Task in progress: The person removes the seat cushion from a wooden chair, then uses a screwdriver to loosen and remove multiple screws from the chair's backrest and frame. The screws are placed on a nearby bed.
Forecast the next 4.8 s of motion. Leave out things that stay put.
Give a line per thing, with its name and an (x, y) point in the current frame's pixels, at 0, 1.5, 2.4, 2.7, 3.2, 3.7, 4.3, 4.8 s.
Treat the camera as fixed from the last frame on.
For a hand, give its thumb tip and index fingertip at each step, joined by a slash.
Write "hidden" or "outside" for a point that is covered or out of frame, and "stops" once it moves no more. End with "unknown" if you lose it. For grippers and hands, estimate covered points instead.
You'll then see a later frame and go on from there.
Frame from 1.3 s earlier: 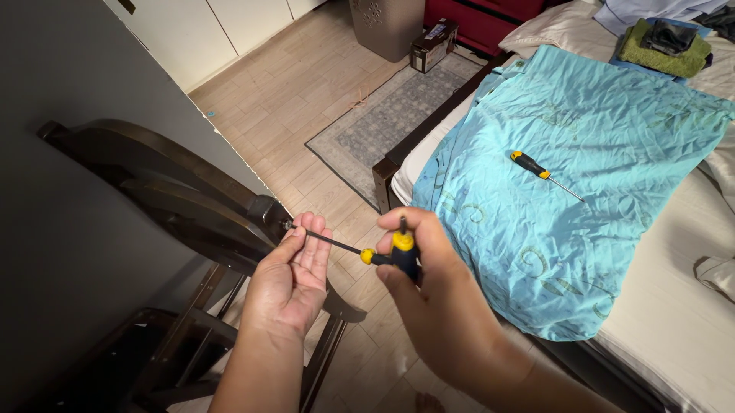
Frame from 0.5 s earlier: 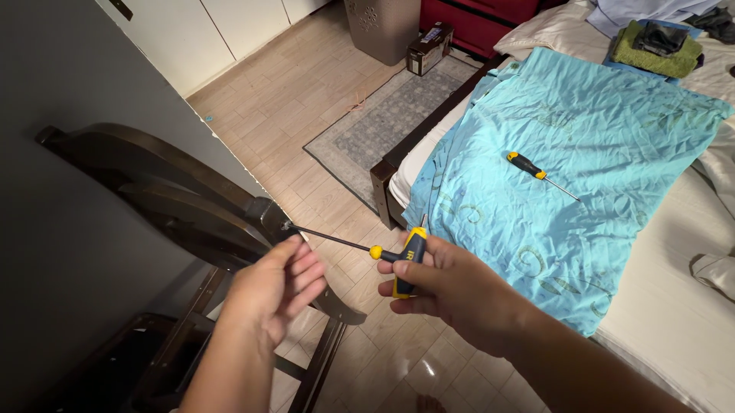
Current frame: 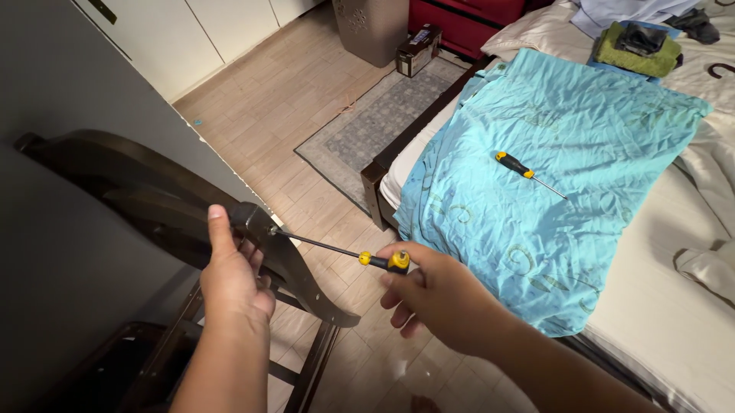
yellow and black T-handle hex key: (365, 258) (374, 247) (371, 260) (365, 259) (366, 266) (364, 261) (378, 267) (408, 280)
long brass bolt: (274, 231) (280, 227) (282, 227) (280, 230) (283, 226) (289, 224) stops
left hand: (216, 210)/(251, 222) (222, 196)/(252, 210) (226, 195)/(253, 210) (223, 196)/(252, 211) (229, 194)/(255, 209) (234, 194)/(260, 208) stops
right hand: (383, 276)/(374, 263) (411, 254)/(413, 242) (410, 256)/(398, 239) (416, 293)/(372, 257) (388, 308)/(345, 264) (355, 274)/(363, 279) (352, 250)/(341, 267) (364, 238)/(365, 256)

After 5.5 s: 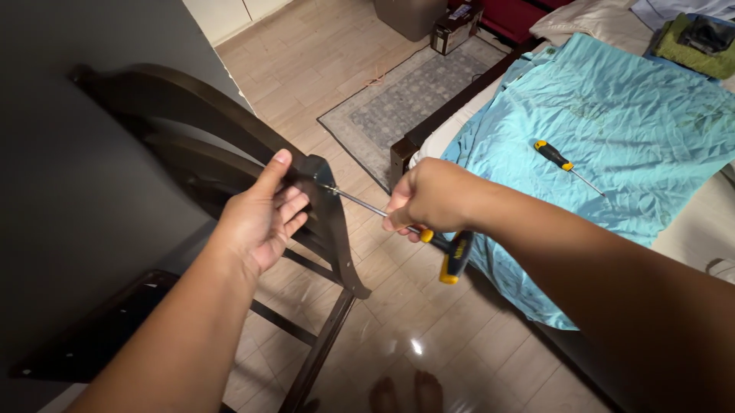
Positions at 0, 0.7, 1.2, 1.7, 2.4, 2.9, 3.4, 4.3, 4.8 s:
yellow and black T-handle hex key: (426, 235) (367, 202) (441, 255) (474, 221) (464, 220) (469, 224) (482, 238) (497, 247) (485, 322)
long brass bolt: (331, 189) (329, 186) (327, 188) (326, 187) (326, 189) (326, 192) (327, 190) (329, 186) (362, 195)
left hand: (282, 154)/(300, 172) (283, 152)/(301, 168) (281, 154)/(298, 174) (280, 155)/(300, 178) (280, 157)/(300, 180) (279, 157)/(299, 181) (280, 157)/(300, 182) (283, 192)/(289, 177) (326, 268)/(334, 253)
right hand: (388, 225)/(395, 226) (385, 215)/(392, 214) (339, 190)/(335, 206) (329, 200)/(343, 195) (329, 201)/(345, 192) (337, 189)/(335, 207) (329, 192)/(340, 211) (345, 193)/(346, 208) (384, 214)/(375, 229)

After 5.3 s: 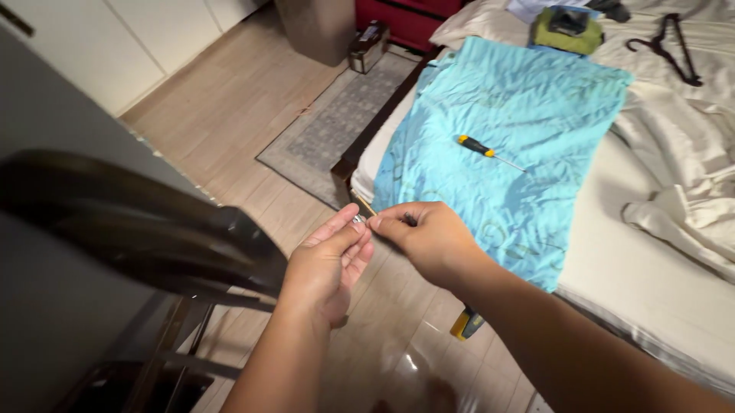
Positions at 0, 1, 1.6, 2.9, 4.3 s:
yellow and black T-handle hex key: (466, 322) (505, 266) (512, 271) (368, 321) (371, 309)
long brass bolt: (367, 208) (467, 201) (474, 202) stops
small metal barrel nut: (358, 220) (448, 201) (458, 200) stops
left hand: (358, 226)/(355, 206) (445, 205)/(438, 201) (449, 218)/(448, 217) (341, 309)/(333, 299) (306, 319)/(292, 298)
right hand: (376, 220)/(374, 224) (470, 212)/(469, 217) (488, 209)/(486, 217) (376, 324)/(384, 312) (378, 303)/(379, 308)

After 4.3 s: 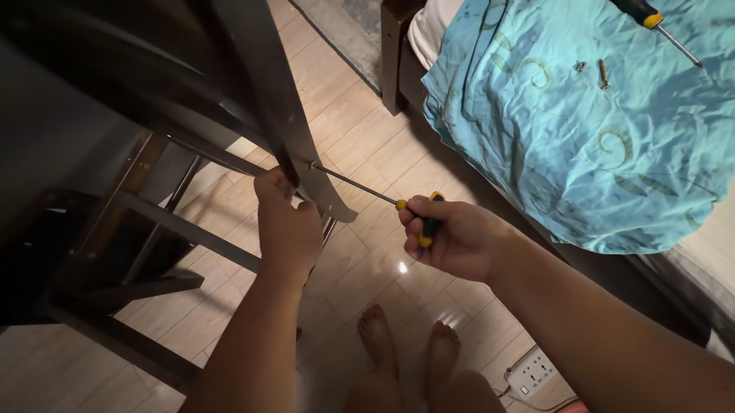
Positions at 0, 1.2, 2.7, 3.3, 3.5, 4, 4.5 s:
left hand: (305, 202)/(287, 169) (336, 180)/(337, 182) (333, 182)/(338, 174) (331, 186)/(336, 180) (331, 182)/(337, 177) (334, 183)/(339, 176) (339, 178)/(342, 177)
right hand: (413, 200)/(412, 206) (400, 262)/(394, 226) (416, 224)/(406, 217) (443, 207)/(417, 232) (425, 218)/(408, 216) (451, 192)/(422, 219) (430, 229)/(420, 205)

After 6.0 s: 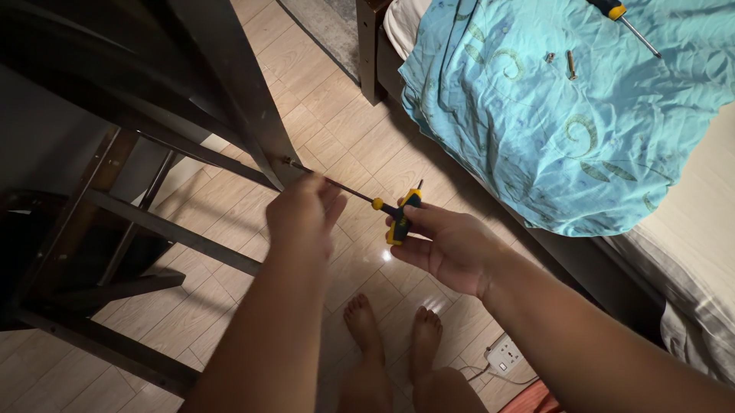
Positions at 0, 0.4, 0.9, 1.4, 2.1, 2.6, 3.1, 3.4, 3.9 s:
yellow and black T-handle hex key: (378, 203) (381, 200) (380, 196) (378, 203) (389, 193) (392, 191) (384, 205) (397, 197) (358, 220)
left hand: (314, 177)/(314, 173) (208, 93)/(242, 122) (206, 90)/(253, 124) (214, 100)/(259, 125) (227, 100)/(253, 132) (229, 99)/(251, 133) (224, 101)/(251, 129) (223, 103)/(251, 129) (226, 98)/(259, 132)
right hand: (412, 207)/(397, 211) (413, 204)/(401, 197) (415, 188)/(401, 197) (438, 179)/(416, 207) (430, 203)/(410, 185) (418, 218)/(415, 188) (409, 218)/(407, 166) (421, 207)/(416, 161) (323, 164)/(324, 168)

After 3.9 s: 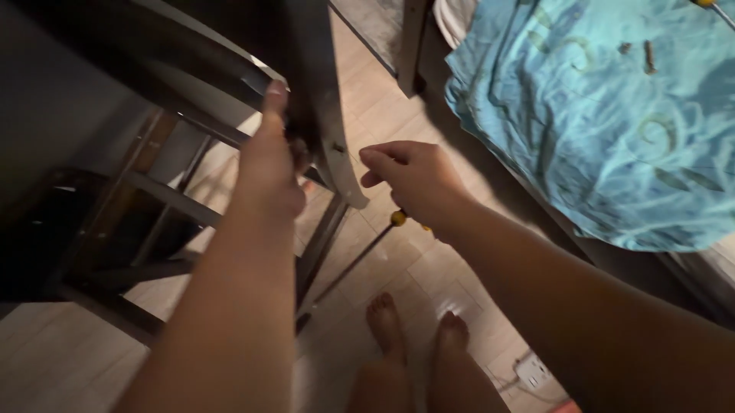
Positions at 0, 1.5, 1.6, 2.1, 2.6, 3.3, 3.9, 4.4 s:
yellow and black T-handle hex key: (397, 218) (381, 203) (379, 208) (378, 209) (375, 206) (381, 232) (384, 226) (389, 224)
long brass bolt: (338, 148) (347, 158) (347, 156) (348, 158) (350, 153) (349, 160) stops
left hand: (277, 84)/(303, 121) (291, 95)/(322, 129) (292, 93)/(322, 131) (289, 95)/(318, 132) (287, 95)/(316, 132) (287, 96)/(300, 137) (236, 127)/(304, 133) (299, 157)/(301, 131)
right hand: (368, 157)/(366, 162) (349, 156)/(355, 159) (356, 175)/(363, 168) (349, 163)/(356, 159) (352, 162)/(359, 161) (367, 180)/(367, 178) (367, 183)/(374, 176) (367, 181)/(376, 181)

